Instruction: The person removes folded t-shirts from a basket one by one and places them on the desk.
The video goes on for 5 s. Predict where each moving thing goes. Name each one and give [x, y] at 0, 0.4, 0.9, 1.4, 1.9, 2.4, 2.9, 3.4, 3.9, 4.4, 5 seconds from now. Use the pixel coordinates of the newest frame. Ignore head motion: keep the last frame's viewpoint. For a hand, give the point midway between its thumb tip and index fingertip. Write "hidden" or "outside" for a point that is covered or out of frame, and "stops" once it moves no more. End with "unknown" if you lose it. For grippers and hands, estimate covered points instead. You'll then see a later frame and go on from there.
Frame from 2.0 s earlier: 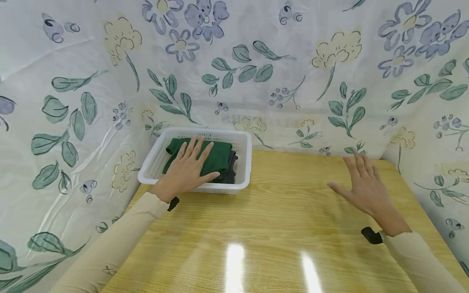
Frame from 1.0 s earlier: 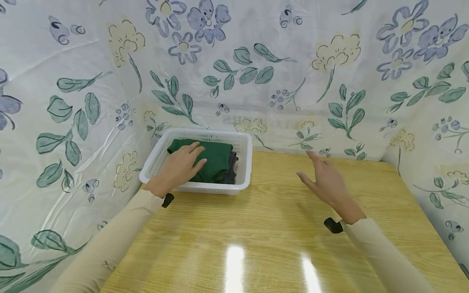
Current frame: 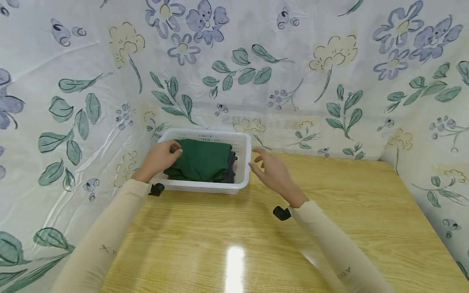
folded dark green t-shirt: [199, 160] [199, 160] [199, 160] [200, 160] [199, 160] [200, 160] [200, 158] [202, 157] [210, 152] [224, 150] [241, 148]
left hand: [171, 150] [166, 151] [168, 152] [168, 154] [173, 154] [175, 156] [174, 153] [175, 151] [184, 146] [197, 143] [212, 142]
right hand: [239, 156] [220, 155] [211, 157] [208, 155] [202, 157] [202, 159] [202, 158] [206, 155] [215, 150] [228, 148] [246, 148]

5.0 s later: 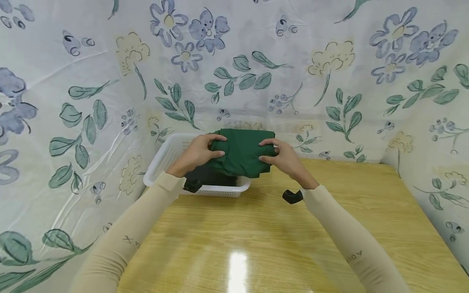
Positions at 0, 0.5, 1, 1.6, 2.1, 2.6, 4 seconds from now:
folded dark green t-shirt: [243, 151] [256, 152] [267, 153] [282, 155] [292, 163] [290, 171] [288, 179]
left hand: [214, 146] [228, 146] [240, 147] [255, 148] [265, 155] [267, 163] [262, 177]
right hand: [247, 151] [261, 153] [273, 155] [287, 157] [296, 165] [293, 172] [294, 178]

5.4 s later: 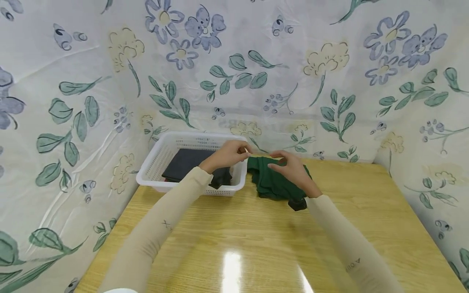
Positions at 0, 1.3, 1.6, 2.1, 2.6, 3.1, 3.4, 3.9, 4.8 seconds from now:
folded dark gray t-shirt: [197, 166] [197, 166] [197, 166] [198, 166] [197, 166] [197, 166] [197, 166] [196, 165] [206, 154]
left hand: [240, 154] [188, 148] [176, 149] [173, 159] [170, 160] [172, 161] [172, 160] [170, 158] [176, 150]
right hand: [257, 159] [207, 164] [199, 167] [202, 167] [204, 167] [202, 165] [201, 161] [201, 159] [213, 149]

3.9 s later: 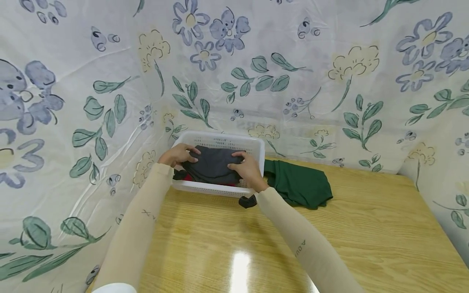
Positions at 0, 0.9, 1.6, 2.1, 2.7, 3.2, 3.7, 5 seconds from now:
folded dark gray t-shirt: [213, 164] [224, 155] [239, 152] [246, 153] [261, 154] [275, 156] [291, 161] [337, 174]
left hand: [188, 156] [194, 149] [206, 146] [213, 147] [228, 148] [242, 151] [257, 155] [302, 166]
right hand: [218, 160] [231, 150] [247, 149] [255, 150] [271, 151] [286, 153] [302, 159] [348, 173]

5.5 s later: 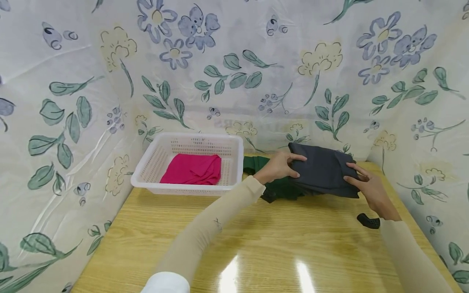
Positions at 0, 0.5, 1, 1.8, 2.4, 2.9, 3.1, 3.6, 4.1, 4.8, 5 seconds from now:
folded dark gray t-shirt: [322, 170] [331, 176] [338, 180] [335, 183] [335, 184] stops
left hand: [290, 167] [298, 173] [305, 178] [302, 180] [302, 185] [296, 179] [292, 173] [277, 163] [259, 159] [230, 152] [221, 152]
right hand: [331, 169] [338, 173] [344, 177] [342, 180] [344, 181] [335, 169] [325, 165] [305, 159] [286, 156] [260, 156] [251, 157]

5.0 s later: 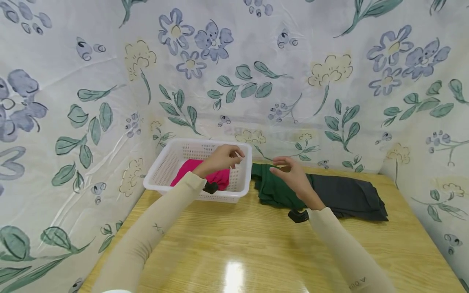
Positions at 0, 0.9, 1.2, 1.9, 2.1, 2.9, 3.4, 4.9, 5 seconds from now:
left hand: [231, 158] [195, 153] [187, 155] [177, 161] [179, 164] [182, 169] [184, 172] [185, 162] [185, 161]
right hand: [260, 164] [229, 165] [219, 166] [203, 169] [201, 171] [206, 174] [202, 174] [203, 166] [205, 165]

